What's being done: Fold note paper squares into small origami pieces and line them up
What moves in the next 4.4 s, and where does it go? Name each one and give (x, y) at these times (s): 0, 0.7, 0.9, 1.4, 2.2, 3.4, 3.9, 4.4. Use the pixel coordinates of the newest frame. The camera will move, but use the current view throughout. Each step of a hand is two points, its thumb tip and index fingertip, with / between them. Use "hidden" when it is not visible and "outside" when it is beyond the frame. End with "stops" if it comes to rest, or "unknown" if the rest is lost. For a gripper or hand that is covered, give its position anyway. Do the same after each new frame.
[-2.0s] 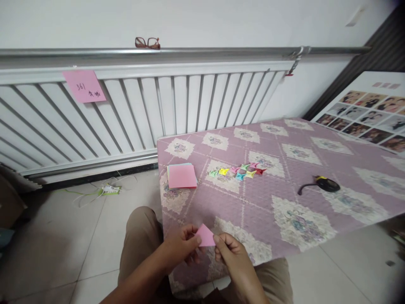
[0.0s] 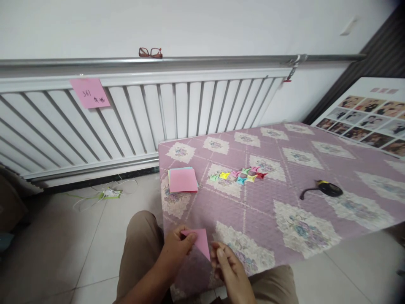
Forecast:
folded pink note paper: (200, 241) (201, 239) (200, 239) (202, 242) (204, 239) (207, 246) (197, 239) (202, 244)
left hand: (196, 232)/(190, 240) (204, 244)/(198, 251) (202, 244)/(196, 249) (190, 227)/(188, 241) (202, 245)/(197, 243) (201, 253)/(200, 251) (197, 243)/(198, 238) (200, 245)/(199, 247)
right hand: (216, 247)/(213, 256) (205, 249)/(206, 262) (206, 252)/(206, 263) (206, 257)/(209, 271) (208, 257)/(210, 270) (201, 258)/(201, 270) (217, 252)/(216, 257) (206, 246)/(207, 256)

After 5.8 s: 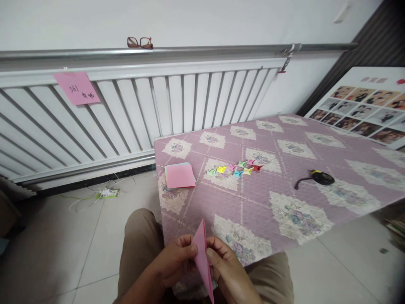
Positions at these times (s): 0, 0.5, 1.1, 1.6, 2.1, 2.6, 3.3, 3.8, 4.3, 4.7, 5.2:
folded pink note paper: (202, 257) (202, 258) (203, 252) (204, 255) (201, 251) (204, 252) (210, 261) (211, 266) (212, 261) (210, 251) (211, 240)
left hand: (197, 247)/(202, 247) (197, 249)/(204, 249) (197, 244)/(195, 247) (197, 247)/(195, 247) (196, 242)/(200, 239) (195, 244)/(198, 224) (204, 255)/(217, 256) (206, 263)/(206, 269) (198, 259)/(196, 266) (193, 255)/(193, 257) (208, 251)/(206, 232)
right hand: (206, 248)/(202, 247) (205, 249)/(201, 249) (208, 244)/(207, 243) (209, 244)/(208, 251) (211, 261)/(198, 256) (210, 258)/(201, 260) (211, 262)/(203, 265) (212, 271)/(203, 273) (219, 267)/(215, 271) (221, 259)/(222, 267) (218, 239)/(221, 253)

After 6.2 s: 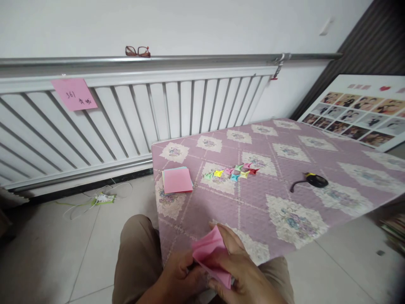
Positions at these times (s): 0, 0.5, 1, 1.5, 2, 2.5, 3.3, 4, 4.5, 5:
folded pink note paper: (211, 255) (209, 246) (212, 248) (211, 251) (209, 252) (211, 256) (203, 244) (198, 241) (201, 240) (201, 240)
left hand: (209, 267)/(215, 268) (210, 263)/(210, 270) (210, 267)/(211, 271) (208, 261)/(208, 276) (207, 262)/(206, 276) (205, 264)/(204, 271) (198, 253)/(195, 263) (191, 247)/(194, 249) (195, 250)/(197, 253) (195, 250)/(198, 253)
right hand: (212, 279)/(204, 263) (210, 256)/(208, 262) (212, 246)/(208, 247) (214, 242)/(214, 251) (214, 239)/(216, 229) (215, 237)/(216, 245) (209, 229)/(209, 238) (200, 226)/(202, 233) (206, 230)/(206, 227) (212, 242)/(207, 237)

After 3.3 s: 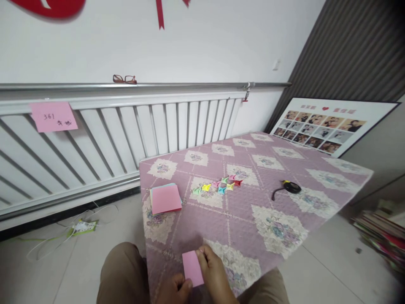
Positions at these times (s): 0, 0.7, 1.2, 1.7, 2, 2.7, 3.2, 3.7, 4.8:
left hand: (189, 280)/(186, 292) (180, 274)/(184, 276) (185, 276)/(187, 280) (184, 277)/(189, 279) (184, 276)/(189, 279) (186, 277)/(190, 280) (186, 278)/(188, 281) (187, 278)/(188, 281) (184, 280)/(190, 278)
right hand: (198, 249)/(199, 260) (189, 247)/(192, 255) (195, 250)/(195, 247) (202, 264)/(197, 258) (199, 266)/(196, 265) (199, 254)/(198, 254) (195, 250)/(196, 254) stops

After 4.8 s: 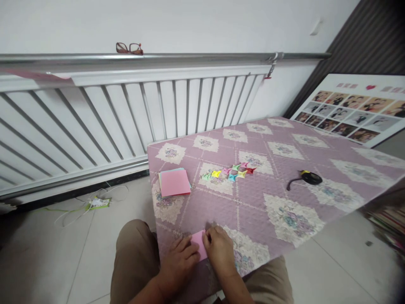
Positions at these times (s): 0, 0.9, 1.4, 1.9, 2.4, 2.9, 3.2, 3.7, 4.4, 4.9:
left hand: (194, 258)/(199, 256) (193, 264)/(200, 257) (194, 264)/(200, 258) (190, 261)/(197, 252) (187, 260)/(195, 248) (186, 260)/(196, 250) (182, 265)/(198, 257) (181, 266)/(198, 259) (184, 266)/(194, 250) (183, 258)/(188, 234)
right hand: (207, 232)/(208, 238) (207, 232)/(208, 237) (209, 242)/(203, 235) (199, 272)/(195, 247) (198, 273)/(194, 248) (199, 272)/(194, 248) (200, 274)/(194, 248) (211, 279)/(207, 253) (199, 272)/(194, 254) (199, 275)/(192, 255)

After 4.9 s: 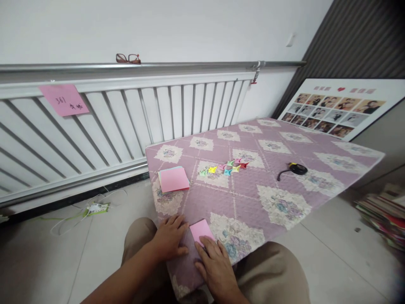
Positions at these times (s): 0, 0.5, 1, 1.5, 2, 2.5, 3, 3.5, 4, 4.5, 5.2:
left hand: (186, 247)/(189, 224) (191, 232)/(193, 230) (192, 232)/(194, 228) (194, 240)/(194, 232) (194, 240)/(195, 233) (194, 239)/(198, 229) (194, 240)/(200, 227) (194, 240)/(198, 231) (195, 240)/(196, 235) (193, 235)/(194, 236) (192, 237)/(195, 241)
right hand: (201, 262)/(194, 244) (203, 264)/(195, 245) (209, 236)/(211, 225) (207, 236)/(206, 226) (206, 236)/(205, 227) (206, 234)/(207, 231) (208, 233)/(209, 235) (209, 235)/(207, 233) (209, 237)/(207, 236) (210, 237)/(207, 236) (211, 239)/(211, 242)

